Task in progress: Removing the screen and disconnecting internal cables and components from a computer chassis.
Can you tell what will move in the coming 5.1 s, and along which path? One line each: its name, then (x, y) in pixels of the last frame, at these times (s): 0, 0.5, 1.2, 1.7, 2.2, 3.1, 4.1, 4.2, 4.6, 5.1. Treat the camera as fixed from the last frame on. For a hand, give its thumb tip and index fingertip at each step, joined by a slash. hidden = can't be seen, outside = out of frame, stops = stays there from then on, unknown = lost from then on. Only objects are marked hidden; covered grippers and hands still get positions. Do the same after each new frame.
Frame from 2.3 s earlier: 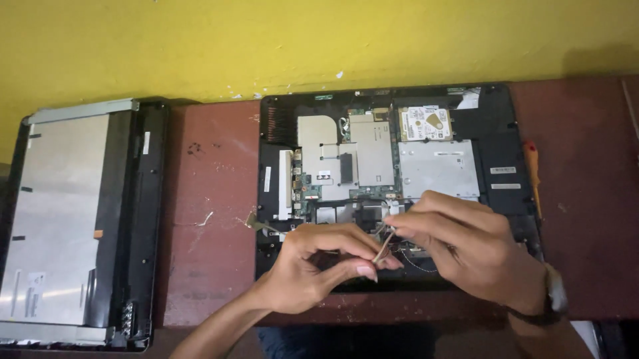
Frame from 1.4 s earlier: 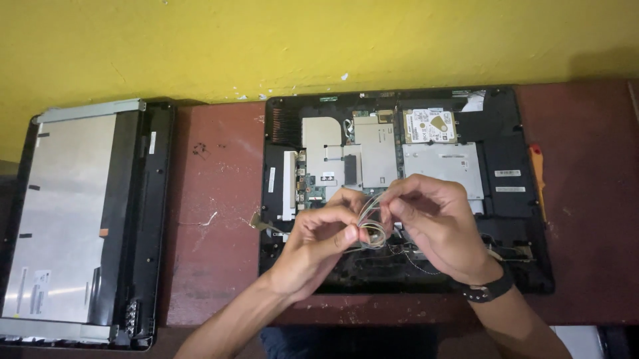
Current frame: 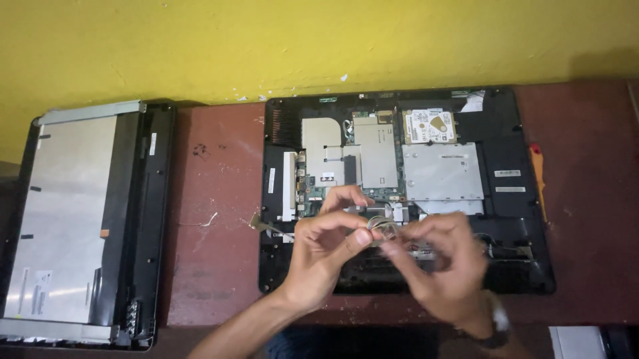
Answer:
small coiled grey cable: (381, 228) (395, 237) (397, 224) (392, 221) (387, 214) (377, 212) (361, 222) (356, 215) (350, 214) (363, 202)
left hand: (370, 237)/(374, 232) (383, 244)/(386, 237) (381, 242)/(385, 236) (377, 221)/(379, 209) (381, 240)/(367, 196) (356, 221)/(369, 220) (360, 247)/(354, 235) (323, 211)/(335, 219) (343, 194)/(330, 176) (351, 217)/(357, 199)
right hand: (386, 247)/(412, 231) (398, 257)/(394, 237) (403, 219)/(405, 211) (397, 227)/(398, 227) (390, 216)/(392, 214) (373, 213)/(376, 224) (355, 237)/(361, 232) (357, 229)/(362, 226) (359, 225)/(357, 219) (363, 210)/(365, 197)

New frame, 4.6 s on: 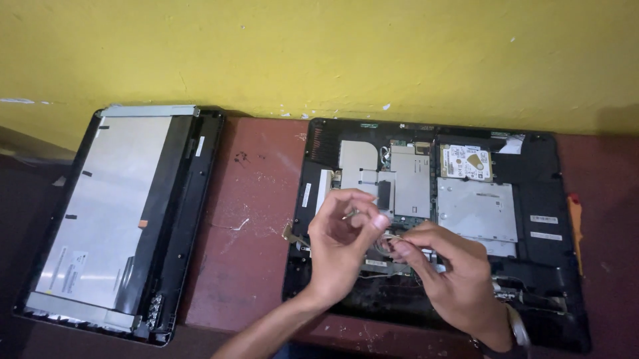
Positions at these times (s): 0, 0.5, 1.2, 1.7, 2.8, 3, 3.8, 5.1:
small coiled grey cable: (387, 239) (401, 229) (374, 242) (365, 248) (229, 197) stops
grey display cable with flat connector: (304, 243) (304, 243) (304, 243) (304, 243) (304, 243) (304, 243) (304, 243) (360, 277)
left hand: (386, 218)/(375, 200) (391, 241)/(399, 225) (377, 248)/(373, 242) (364, 255)/(364, 251) (224, 188)/(233, 188) (216, 180)/(221, 167) (375, 269)/(378, 260) (346, 237)/(350, 236)
right hand: (397, 251)/(394, 244) (402, 237)/(406, 225) (385, 250)/(379, 241) (375, 251)/(369, 239) (399, 259)/(394, 231) (430, 255)/(427, 233) (636, 229)/outside (559, 213)/(564, 197)

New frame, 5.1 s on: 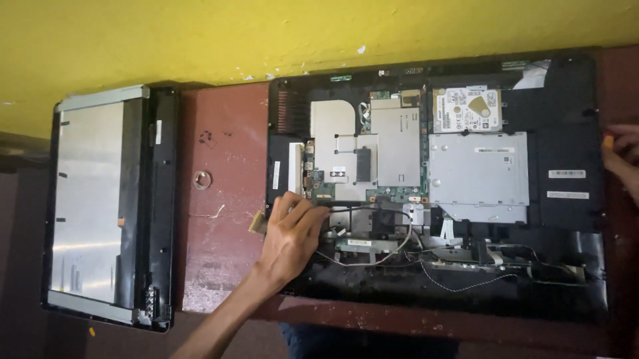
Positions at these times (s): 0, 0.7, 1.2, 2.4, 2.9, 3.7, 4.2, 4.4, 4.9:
orange screwdriver with red cap: (608, 148) (614, 142) (621, 157) (582, 209) (382, 297) (331, 307) (339, 266) (339, 264) (330, 263)
grey display cable with flat connector: (334, 261) (331, 261) (330, 263) (295, 270) (316, 284) (287, 206) (320, 222) stops
left hand: (326, 211)/(328, 211) (323, 214)/(325, 214) (298, 225)/(337, 225) (385, 303)/(378, 297) (366, 298)/(369, 279) (329, 218)/(321, 185) (329, 225)/(333, 192) stops
right hand: (598, 147)/(608, 124) (612, 142)/(619, 128) (623, 144)/(629, 124) (612, 118)/(589, 94) (530, 196)/(545, 144) (404, 298)/(392, 260) (316, 259)/(332, 270) (318, 255)/(327, 264) (316, 261)/(326, 259)

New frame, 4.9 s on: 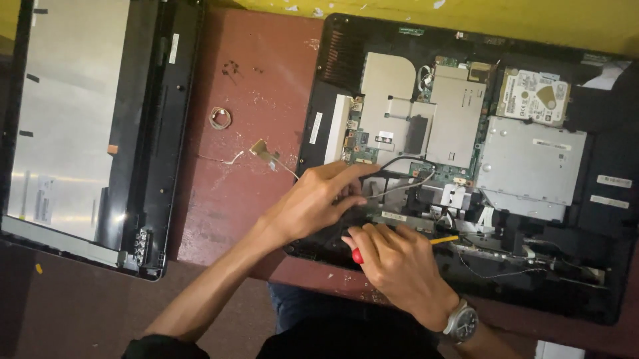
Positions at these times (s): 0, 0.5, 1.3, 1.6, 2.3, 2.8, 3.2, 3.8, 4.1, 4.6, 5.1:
orange screwdriver with red cap: (404, 247) (404, 246) (399, 231) (398, 223) (400, 224) (398, 227) (397, 229) (426, 236) (430, 238) (593, 301) outside
grey display cable with flat connector: (359, 197) (362, 199) (362, 196) (359, 191) (341, 207) (348, 210) stops
left hand: (363, 203)/(377, 167) (362, 201)/(376, 169) (361, 201)/(372, 164) (360, 201)/(371, 168) (352, 268)/(355, 222) (357, 281)/(351, 230) (355, 280)/(344, 234) (354, 281)/(343, 230) (355, 281)/(345, 223) (391, 299)/(389, 245) (558, 302)/(567, 279)
right hand: (346, 237)/(356, 236) (345, 236)/(360, 242) (351, 234)/(359, 240) (354, 238)/(357, 235) (353, 243)/(357, 235) (352, 244)/(362, 241) (351, 241)/(358, 240) (372, 250)/(377, 243) (375, 252)/(380, 248) (508, 283)/(514, 267) (570, 303)/(588, 296)

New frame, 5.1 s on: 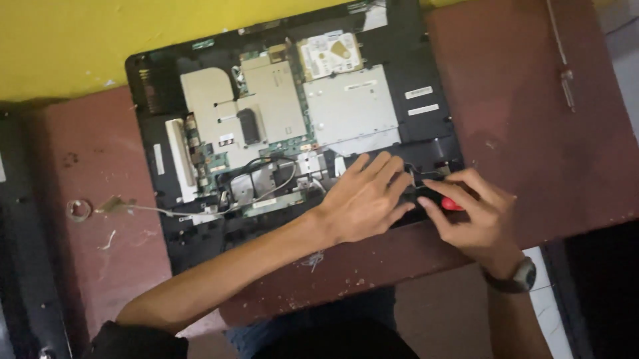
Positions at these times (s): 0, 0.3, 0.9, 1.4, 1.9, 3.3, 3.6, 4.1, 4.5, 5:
orange screwdriver with red cap: (471, 201) (470, 199) (469, 195) (462, 197) (466, 195) (302, 71) (299, 69) (294, 75) (296, 75) (298, 82)
left hand: (409, 202)/(403, 181) (407, 193)/(403, 183) (413, 191)/(401, 185) (411, 190)/(398, 185) (378, 232)/(386, 230) (309, 108)/(313, 100) (307, 105)/(311, 98) (305, 106)/(312, 98) (303, 109)/(310, 103) (305, 110)/(312, 104)
right hand: (420, 198)/(425, 186) (419, 188)/(421, 188) (427, 181)/(419, 184) (424, 183)/(415, 184) (420, 186)/(415, 180) (294, 72)/(296, 32) (291, 70)/(293, 35) (290, 77)/(290, 40) (291, 79)/(292, 47) (296, 77)/(297, 53)

